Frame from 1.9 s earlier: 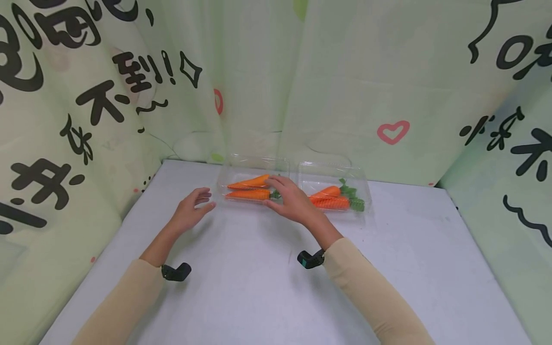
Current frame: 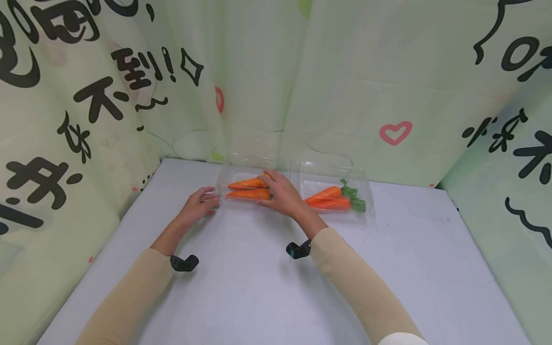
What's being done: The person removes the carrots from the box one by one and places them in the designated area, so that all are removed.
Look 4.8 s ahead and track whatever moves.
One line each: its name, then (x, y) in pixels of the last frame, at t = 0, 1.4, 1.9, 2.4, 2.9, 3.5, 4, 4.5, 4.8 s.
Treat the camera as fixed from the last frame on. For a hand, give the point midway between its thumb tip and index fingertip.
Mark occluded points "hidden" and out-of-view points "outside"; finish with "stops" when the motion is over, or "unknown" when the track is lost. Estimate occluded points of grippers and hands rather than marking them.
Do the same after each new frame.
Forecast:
right hand: (265, 190) (268, 190) (269, 185) (272, 185) (275, 183) (276, 179) (264, 189) (272, 176) (278, 172)

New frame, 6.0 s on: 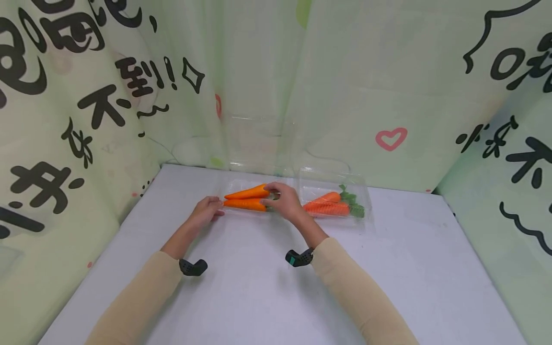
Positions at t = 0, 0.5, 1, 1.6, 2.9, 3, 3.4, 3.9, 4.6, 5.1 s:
orange toy carrot with green leaves: (250, 204) (250, 204) (248, 214) (249, 212) (255, 203) (256, 202) (260, 202) (264, 209) (267, 229) (266, 234)
left hand: (230, 200) (228, 205) (228, 210) stops
right hand: (270, 194) (264, 203) (259, 207) (264, 209) (270, 203) (271, 203) (275, 204) (280, 211) (283, 229) (282, 233)

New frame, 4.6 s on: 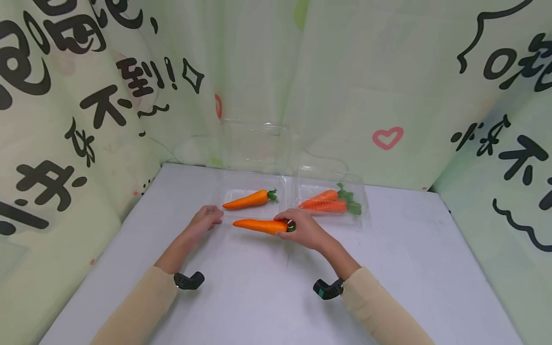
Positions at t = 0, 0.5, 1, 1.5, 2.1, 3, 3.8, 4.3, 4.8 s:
orange toy carrot with green leaves: (266, 226) (265, 230) (263, 236) (267, 243) (268, 250) stops
right hand: (282, 226) (281, 230) (282, 235) (283, 239) (286, 234) (275, 212) (267, 203) (262, 198) (264, 198)

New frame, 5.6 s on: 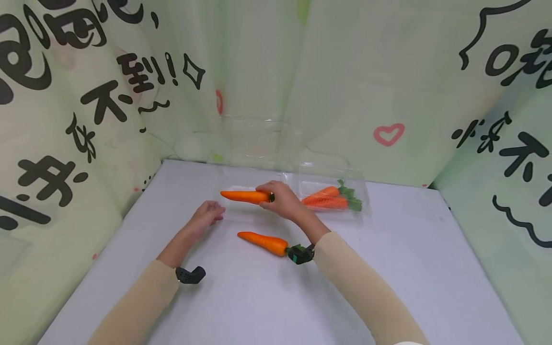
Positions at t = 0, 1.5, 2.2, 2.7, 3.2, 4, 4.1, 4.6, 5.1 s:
orange toy carrot with green leaves: (250, 196) (271, 230) (279, 240) stops
left hand: (230, 205) (230, 205) (227, 199) (232, 184) (259, 187) (288, 195) (291, 196) (301, 200) (303, 200)
right hand: (265, 197) (291, 229) (306, 225) (321, 224) (327, 220) (329, 213) (329, 212) (332, 214) (335, 211)

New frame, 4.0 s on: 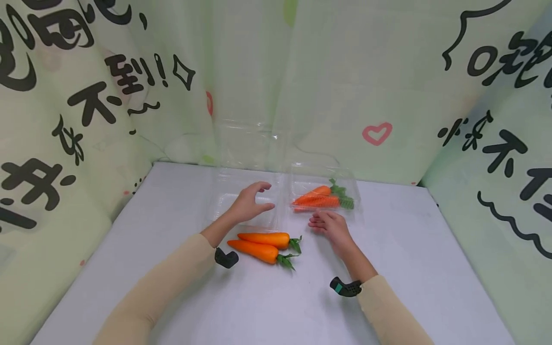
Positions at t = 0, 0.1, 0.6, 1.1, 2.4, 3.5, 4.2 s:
left hand: (280, 195) (283, 196) (294, 200) (296, 199) (298, 193) (310, 190) (305, 158)

